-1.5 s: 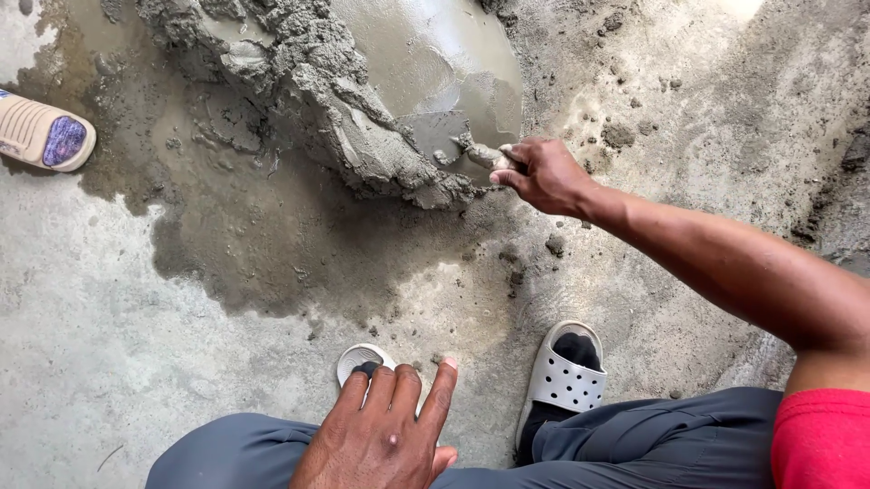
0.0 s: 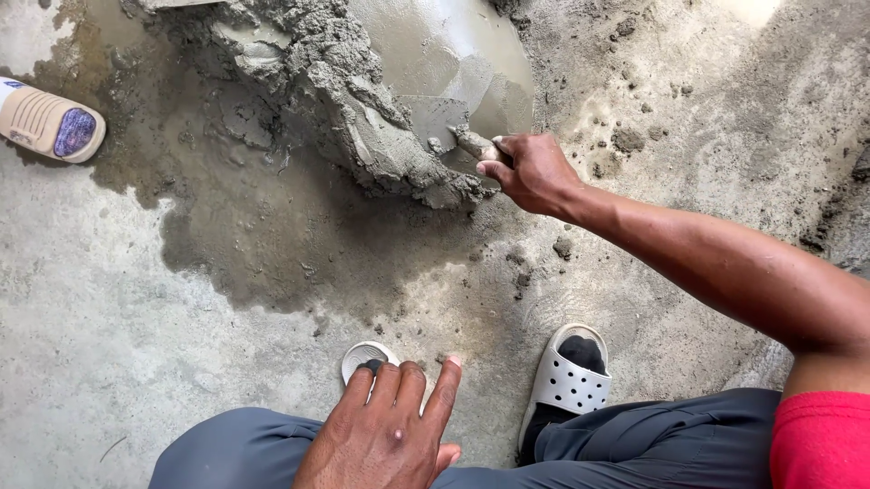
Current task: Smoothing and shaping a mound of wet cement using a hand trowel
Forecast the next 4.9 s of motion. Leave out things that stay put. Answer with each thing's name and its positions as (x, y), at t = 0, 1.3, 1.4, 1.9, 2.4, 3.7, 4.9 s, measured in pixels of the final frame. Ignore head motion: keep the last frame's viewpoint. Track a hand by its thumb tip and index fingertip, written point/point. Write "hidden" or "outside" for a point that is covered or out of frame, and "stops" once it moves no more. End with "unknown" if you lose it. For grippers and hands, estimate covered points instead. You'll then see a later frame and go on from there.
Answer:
hand trowel with wooden handle: (469, 141) (480, 79) (494, 72) (453, 80) (438, 71) (389, 68) (451, 115)
left hand: (453, 445)/(447, 358) (451, 444)/(446, 357) (452, 443)/(442, 356) (446, 437)/(469, 371) (432, 430)/(456, 406) (438, 434)/(464, 395) (449, 433)/(481, 401)
right hand: (481, 166)/(489, 171) (491, 97)/(503, 121) (500, 91)/(508, 108) (466, 90)/(457, 111) (448, 73)/(445, 104) (382, 77)/(412, 106) (469, 118)/(457, 148)

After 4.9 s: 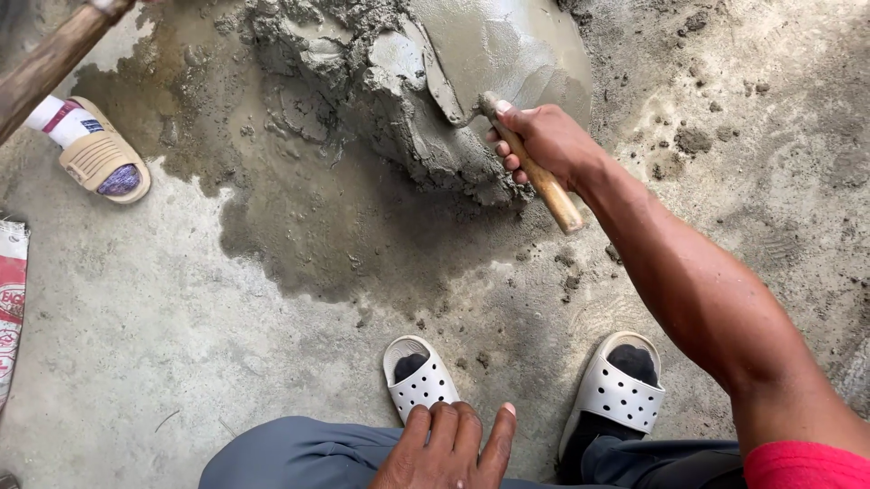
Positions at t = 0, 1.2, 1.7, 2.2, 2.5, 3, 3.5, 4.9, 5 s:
hand trowel with wooden handle: (488, 106) (425, 148) (482, 142) (504, 146) (475, 168) (449, 200) (475, 114) (425, 175) (438, 140)
left hand: (470, 435)/(504, 406) (472, 437)/(503, 401) (476, 434)/(508, 401) (479, 436)/(510, 400) (480, 438)/(511, 399) (482, 437)/(511, 400) (482, 438)/(512, 401) (488, 445)/(514, 403) (485, 448)/(513, 406)
right hand: (507, 110)/(492, 142) (420, 171)/(452, 181) (500, 162)/(503, 189) (511, 163)/(511, 190) (477, 181)/(497, 211) (448, 221)/(485, 228) (494, 122)/(486, 154) (434, 201)/(449, 223) (454, 162)/(457, 187)

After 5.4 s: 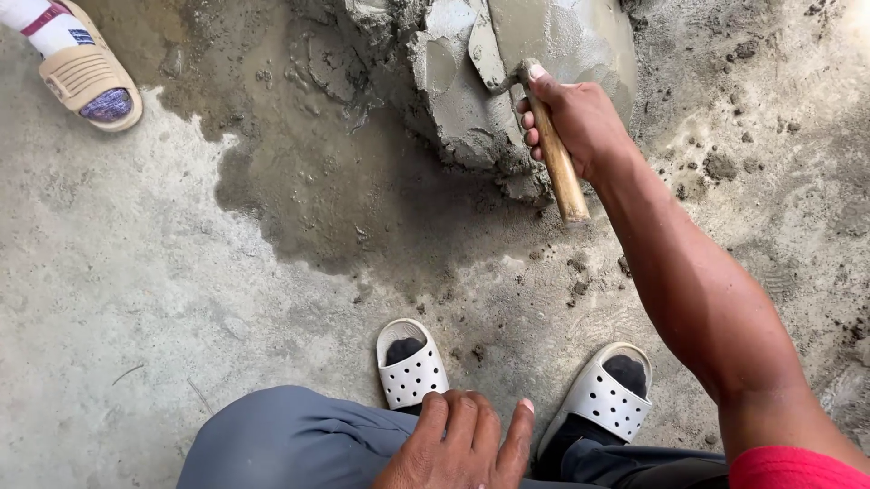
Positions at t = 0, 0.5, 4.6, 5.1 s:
hand trowel with wooden handle: (526, 73) (483, 73) outside outside
right hand: (541, 75)/(525, 107) (479, 87)/(485, 122) outside outside

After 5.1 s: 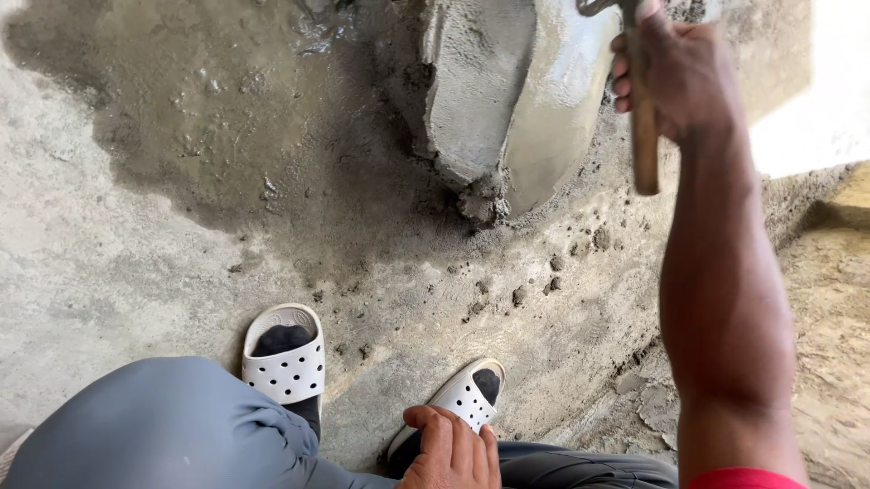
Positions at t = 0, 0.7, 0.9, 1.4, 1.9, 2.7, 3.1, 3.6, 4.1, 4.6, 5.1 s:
hand trowel with wooden handle: (631, 11) (558, 31) (550, 59) (525, 136) (521, 146) (495, 194) (478, 202) (469, 205) (473, 218) (482, 226) (505, 222)
left hand: (459, 433)/(477, 413) (463, 441)/(482, 413) (462, 440)/(483, 413) (460, 440)/(478, 410) (452, 448)/(474, 412) (453, 453)/(474, 410) (449, 453)/(473, 410) (445, 455)/(472, 412) (443, 455)/(470, 413) stops
right hand: (652, 7)/(621, 46) (563, 45)/(563, 96) (556, 76)/(564, 120) (532, 159)/(547, 186) (533, 167)/(547, 183) (499, 219)/(517, 214) (477, 226)/(494, 223) (470, 231)/(489, 229) (476, 240)/(490, 235) (496, 246)/(502, 233) (527, 240)/(530, 220)

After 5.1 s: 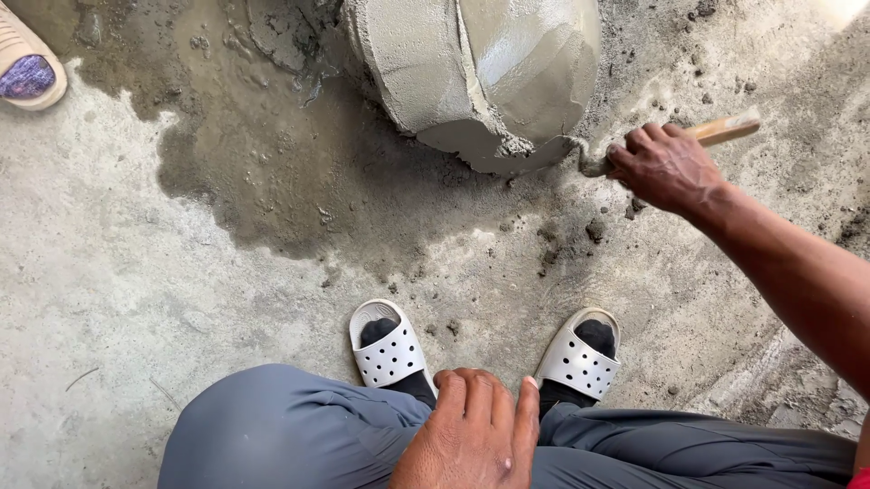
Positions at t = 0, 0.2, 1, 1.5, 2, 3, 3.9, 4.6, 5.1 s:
hand trowel with wooden handle: (593, 164) (613, 159) (540, 165) (500, 140) (476, 105) (498, 94) (499, 115) (479, 68) outside
left hand: (497, 424)/(523, 379) (496, 425)/(522, 379) (494, 423)/(517, 377) (494, 423)/(513, 376) (488, 419)/(515, 375) (486, 416)/(513, 374) (485, 409)/(515, 375) (488, 409)/(512, 380) (489, 403)/(511, 377)
right hand: (630, 172)/(623, 148) (646, 163)/(634, 141) (564, 167)/(569, 144) (515, 148)/(527, 123) (493, 119)/(509, 92) (522, 105)/(527, 83) (525, 116)/(534, 101) (496, 76)/(504, 52) (495, 4)/outside

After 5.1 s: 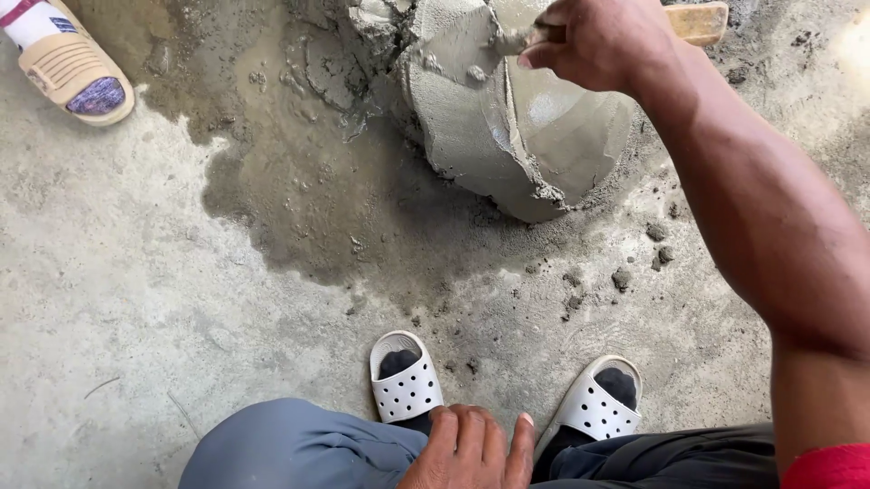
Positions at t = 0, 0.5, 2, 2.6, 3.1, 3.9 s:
hand trowel with wooden handle: (510, 42) outside (534, 186) (541, 201) (552, 226) (568, 249)
right hand: (526, 56)/(547, 51) (559, 9)/(550, 50) (535, 201)/(532, 226) (538, 220)/(544, 243) (553, 245)/(564, 269) (569, 262)/(585, 281)

